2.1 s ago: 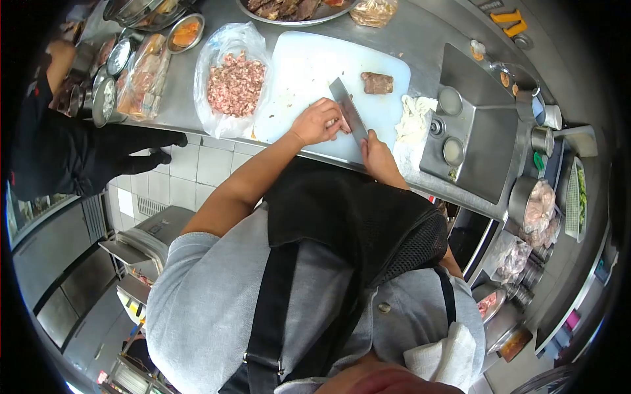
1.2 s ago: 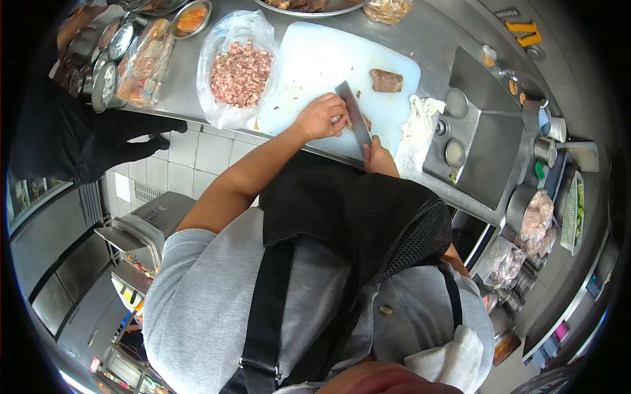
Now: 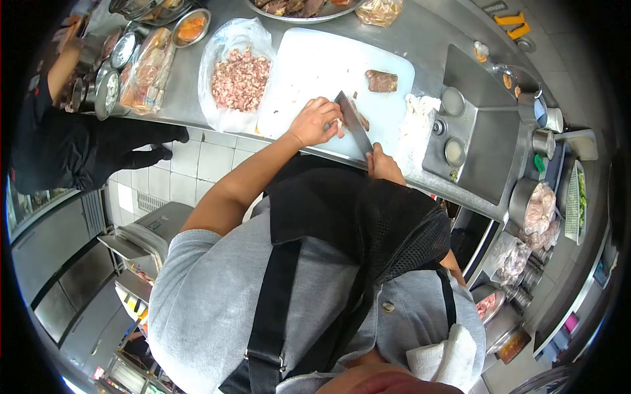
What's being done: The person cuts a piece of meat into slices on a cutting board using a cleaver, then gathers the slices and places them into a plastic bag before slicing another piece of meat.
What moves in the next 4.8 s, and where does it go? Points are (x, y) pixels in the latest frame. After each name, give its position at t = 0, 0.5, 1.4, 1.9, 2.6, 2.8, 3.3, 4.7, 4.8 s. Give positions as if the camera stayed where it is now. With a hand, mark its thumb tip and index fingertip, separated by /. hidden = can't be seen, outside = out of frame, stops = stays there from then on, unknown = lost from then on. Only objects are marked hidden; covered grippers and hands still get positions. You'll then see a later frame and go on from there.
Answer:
steel cleaver: (356, 127) (353, 126) (346, 120) (343, 120) (347, 120) (382, 120) (399, 149) (373, 128) (374, 127)
pink cut-up meat pieces: (342, 124) (342, 122) (341, 125) (339, 124) (338, 125) (347, 119) (361, 116) (355, 121) (355, 122)
left hand: (335, 124)/(340, 118) (335, 123)/(338, 117) (334, 126)/(333, 122) (329, 126)/(330, 123) (329, 129)/(328, 127) (333, 123)/(339, 108) (358, 131)/(365, 120) (356, 125)/(358, 121) (356, 126)/(359, 121)
right hand: (369, 153)/(375, 153) (365, 152)/(371, 152) (358, 147)/(364, 145) (355, 146)/(361, 142) (360, 145)/(368, 141) (386, 147)/(392, 148) (397, 171)/(400, 172) (385, 157)/(389, 153) (387, 157)/(391, 154)

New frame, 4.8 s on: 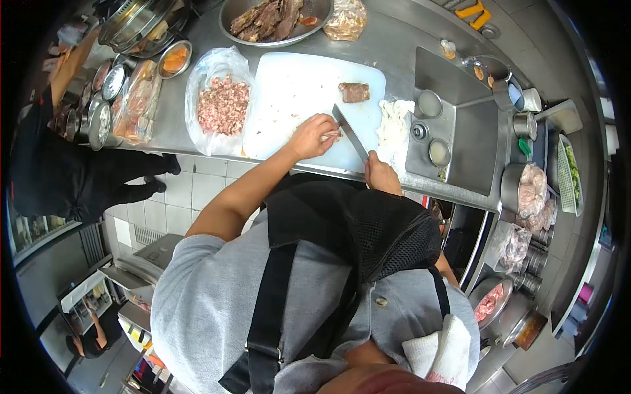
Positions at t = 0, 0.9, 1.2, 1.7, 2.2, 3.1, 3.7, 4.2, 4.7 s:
steel cleaver: (352, 136) (346, 139) (338, 134) (338, 145) (329, 134) (326, 134) (321, 133) (317, 125) (325, 125)
left hand: (334, 137)/(336, 132) (327, 136)/(329, 129) (329, 138)/(328, 133) (324, 137)/(323, 135) (317, 141)/(321, 135) (314, 146)/(315, 138) (309, 141)/(310, 138) stops
right hand: (368, 163)/(372, 159) (359, 167)/(363, 166) (350, 162)/(356, 160) (345, 170)/(351, 169) (339, 160)/(345, 160) (333, 161)/(339, 161) (328, 162)/(335, 162) (326, 151)/(333, 150) (333, 151)/(340, 149)

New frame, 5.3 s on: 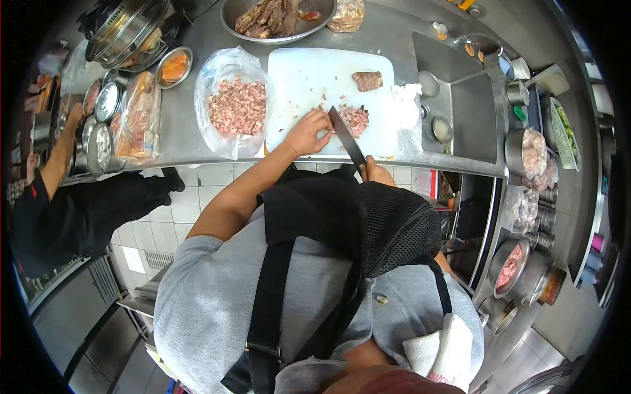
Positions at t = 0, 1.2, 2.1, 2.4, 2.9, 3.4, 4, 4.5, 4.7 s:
steel cleaver: (348, 140) (344, 134) (337, 138) (335, 140) (396, 132) (366, 136) (307, 102) (371, 116) (351, 90)
pink cut-up meat pieces: (351, 120) (351, 121) (348, 120) (348, 120) (357, 120) (357, 115) (248, 102) hidden hidden
left hand: (330, 132)/(329, 129) (320, 135)/(320, 128) (314, 141)/(310, 138) (306, 143)/(303, 135) (350, 123)/(341, 99) (366, 114)/(357, 100) (227, 78)/(227, 80) (275, 79)/(273, 75) (312, 106)/(307, 96)
right hand: (362, 166)/(368, 165) (358, 163)/(363, 163) (354, 164)/(360, 163) (355, 161)/(360, 161) (403, 150)/(400, 151) (369, 145)/(366, 147) (327, 116)/(324, 116) (384, 139)/(385, 135) (362, 118)/(364, 110)

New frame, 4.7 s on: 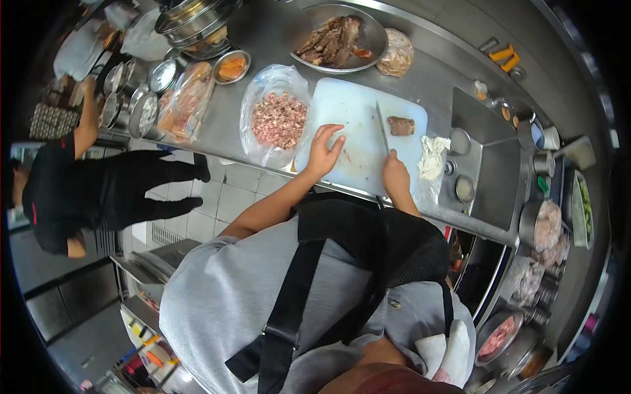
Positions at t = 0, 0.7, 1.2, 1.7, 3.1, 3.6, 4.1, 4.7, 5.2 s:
steel cleaver: (384, 132) (390, 199) (324, 150) (399, 167) (390, 152) (376, 148) (408, 156) (414, 163) (408, 172)
brown block of cooked meat: (401, 126) (401, 126) (401, 126) (401, 126) (352, 147) (362, 160) (339, 146) stops
thin slab of cooked meat: hidden hidden hidden hidden hidden hidden (371, 140) (381, 161) (391, 167)
left hand: (343, 137)/(342, 127) (348, 157)/(351, 143) (311, 116)/(313, 101) (309, 91)/(310, 82) (359, 151)/(349, 145) (367, 165)/(362, 150) (366, 142)/(373, 131) (377, 176)/(379, 165) (388, 168)/(390, 165)
right hand: (388, 160)/(391, 153) (384, 217)/(381, 219) (323, 164)/(324, 171) (400, 190)/(399, 191) (407, 170)/(407, 168) (394, 166)/(395, 164) (420, 176)/(422, 171) (428, 182)/(429, 178) (427, 190)/(427, 185)

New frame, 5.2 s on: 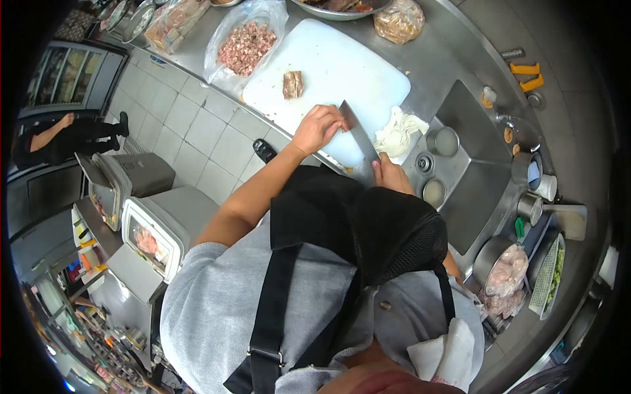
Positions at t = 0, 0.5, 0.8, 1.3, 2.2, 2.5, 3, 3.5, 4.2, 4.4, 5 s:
steel cleaver: (361, 135) (359, 129) (360, 130) (343, 110) (359, 129) (356, 127) (350, 120) (344, 103) (354, 111) (351, 115) (351, 116)
thin slab of cooked meat: (340, 121) (342, 123) (342, 123) (341, 122) (340, 124) (341, 123) (336, 116) (332, 109) (337, 113) stops
right hand: (375, 162)/(379, 159) (375, 158)/(380, 154) (376, 158)/(381, 154) (355, 137)/(361, 139) (377, 156)/(383, 156) (373, 153)/(379, 152) (365, 145)/(372, 146) (360, 126)/(366, 125) (372, 138)/(376, 138) stops

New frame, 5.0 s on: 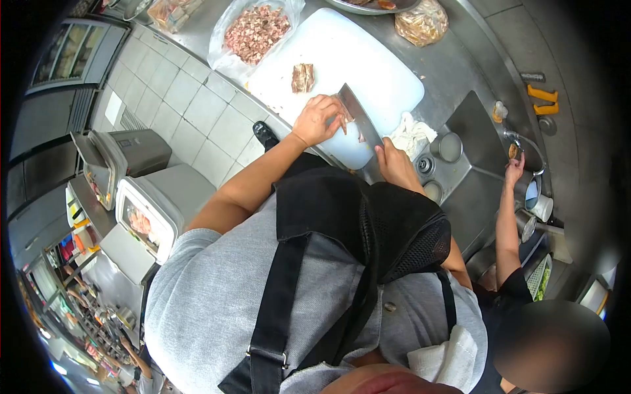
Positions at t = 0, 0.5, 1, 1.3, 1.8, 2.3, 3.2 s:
steel cleaver: (361, 118) (363, 116) (370, 135) (363, 130) (356, 120) (352, 109) (373, 162)
thin slab of cooked meat: (343, 114) (343, 113) (346, 119) (343, 119) (343, 120) (343, 120) (348, 134)
left hand: (340, 117)/(341, 113) (340, 120)/(344, 114) (335, 122)/(346, 121) (331, 120)/(345, 119) (331, 118)/(342, 115) (333, 118)/(343, 114) (336, 134)/(353, 126)
right hand: (379, 146)/(384, 146) (377, 144)/(381, 143) (373, 165)/(378, 168) (367, 165)/(374, 168) (363, 154)/(371, 156) (359, 142)/(364, 143) (366, 188)/(369, 190)

